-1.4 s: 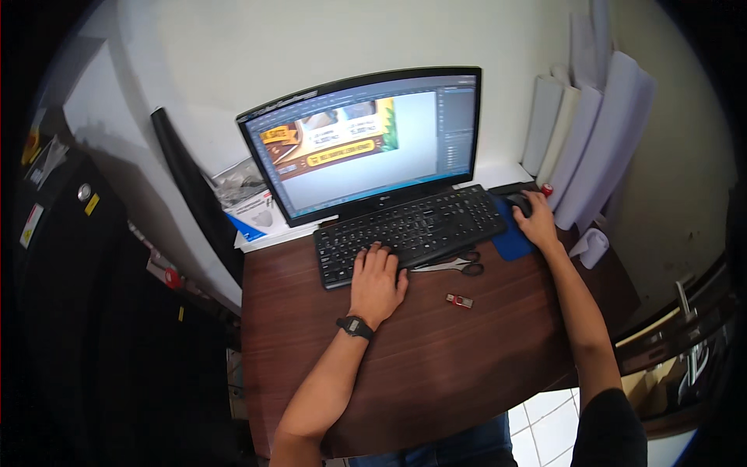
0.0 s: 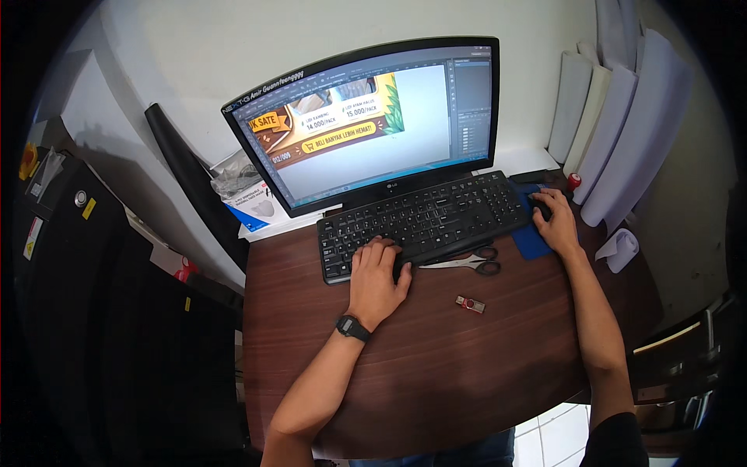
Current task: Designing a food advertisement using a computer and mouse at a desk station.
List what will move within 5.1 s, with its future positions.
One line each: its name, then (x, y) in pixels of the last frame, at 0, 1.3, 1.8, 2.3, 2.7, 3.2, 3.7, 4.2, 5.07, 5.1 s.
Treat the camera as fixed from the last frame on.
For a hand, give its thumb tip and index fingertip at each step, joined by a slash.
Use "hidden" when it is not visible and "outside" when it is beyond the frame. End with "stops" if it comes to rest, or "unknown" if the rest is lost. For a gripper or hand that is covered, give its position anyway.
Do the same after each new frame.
left hand: (405, 266)/(398, 249) (406, 266)/(399, 248) (407, 266)/(399, 248) (406, 266)/(399, 248) (406, 266)/(399, 248) (407, 266)/(399, 249) (407, 266)/(399, 248) (407, 266)/(400, 249) (414, 291)/(405, 266) (414, 291)/(404, 263)

